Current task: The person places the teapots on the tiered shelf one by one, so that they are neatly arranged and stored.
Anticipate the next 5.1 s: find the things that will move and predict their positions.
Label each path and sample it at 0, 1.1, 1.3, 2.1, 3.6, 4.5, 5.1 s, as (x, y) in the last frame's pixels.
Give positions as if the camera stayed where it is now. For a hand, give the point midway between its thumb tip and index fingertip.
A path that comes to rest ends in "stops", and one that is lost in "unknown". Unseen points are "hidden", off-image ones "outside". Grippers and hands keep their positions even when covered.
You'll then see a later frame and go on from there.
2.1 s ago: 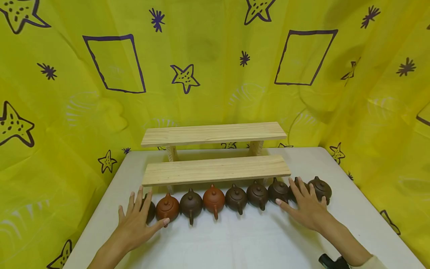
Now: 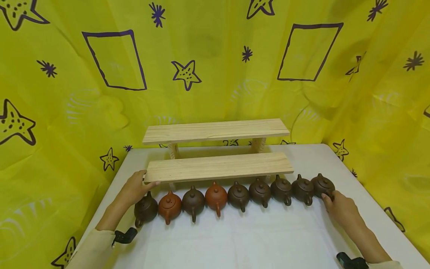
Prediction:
dark brown clay teapot: (322, 187) (318, 156) (312, 139) (278, 123) stops
right hand: (333, 199) (328, 169) (321, 152) (286, 130) (313, 188) (311, 204) (313, 203)

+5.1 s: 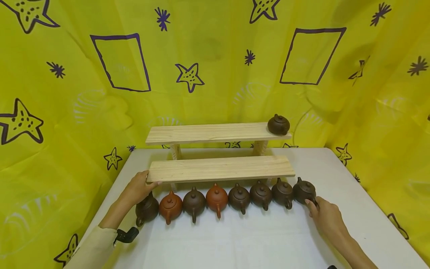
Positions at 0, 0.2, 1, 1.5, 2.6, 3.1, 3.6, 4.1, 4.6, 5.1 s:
dark brown clay teapot: (304, 192) (308, 189) (291, 163) (269, 136) (258, 126) stops
right hand: (314, 207) (318, 202) (302, 179) (278, 152) (266, 135) (278, 150) (295, 199) (290, 209) stops

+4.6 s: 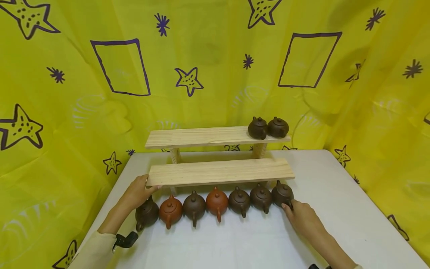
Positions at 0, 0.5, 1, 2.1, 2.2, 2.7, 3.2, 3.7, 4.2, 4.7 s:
dark brown clay teapot: (282, 195) (283, 196) (285, 199) (251, 148) (248, 142) (240, 133) (238, 129) stops
right hand: (291, 212) (292, 213) (295, 218) (260, 163) (256, 158) (246, 145) (242, 140) (244, 141) (260, 162) (270, 210)

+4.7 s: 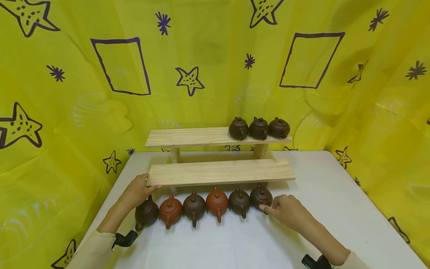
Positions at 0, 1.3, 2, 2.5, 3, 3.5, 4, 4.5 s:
dark brown clay teapot: (261, 198) (262, 199) (260, 189) (239, 161) (222, 139) (218, 133) stops
right hand: (270, 211) (272, 216) (270, 206) (249, 176) (229, 153) (223, 145) (220, 141) (228, 153)

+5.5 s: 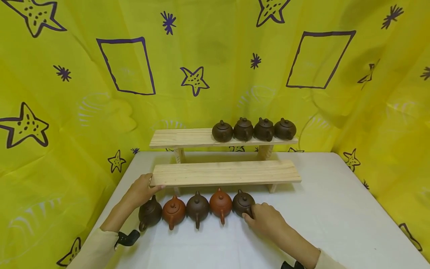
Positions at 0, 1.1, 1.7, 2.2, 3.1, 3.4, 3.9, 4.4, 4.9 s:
dark brown clay teapot: (243, 204) (243, 205) (246, 204) (234, 183) (203, 137) (202, 135) stops
right hand: (253, 220) (251, 221) (255, 220) (243, 199) (208, 150) (205, 146) (202, 143) (203, 149) (216, 199)

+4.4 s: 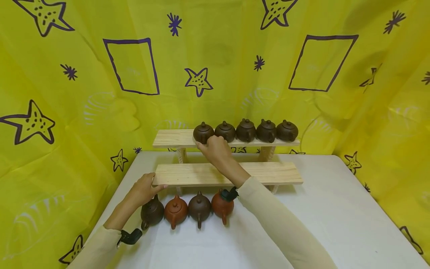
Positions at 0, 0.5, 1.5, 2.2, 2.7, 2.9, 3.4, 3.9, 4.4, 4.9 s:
red clay teapot: (222, 205) (222, 205) (224, 206) (245, 196) (280, 170) (286, 169) stops
right hand: (206, 149) (218, 199) (233, 221) (256, 212) (289, 187) (294, 185) (296, 183) (297, 193) (253, 218) (208, 233)

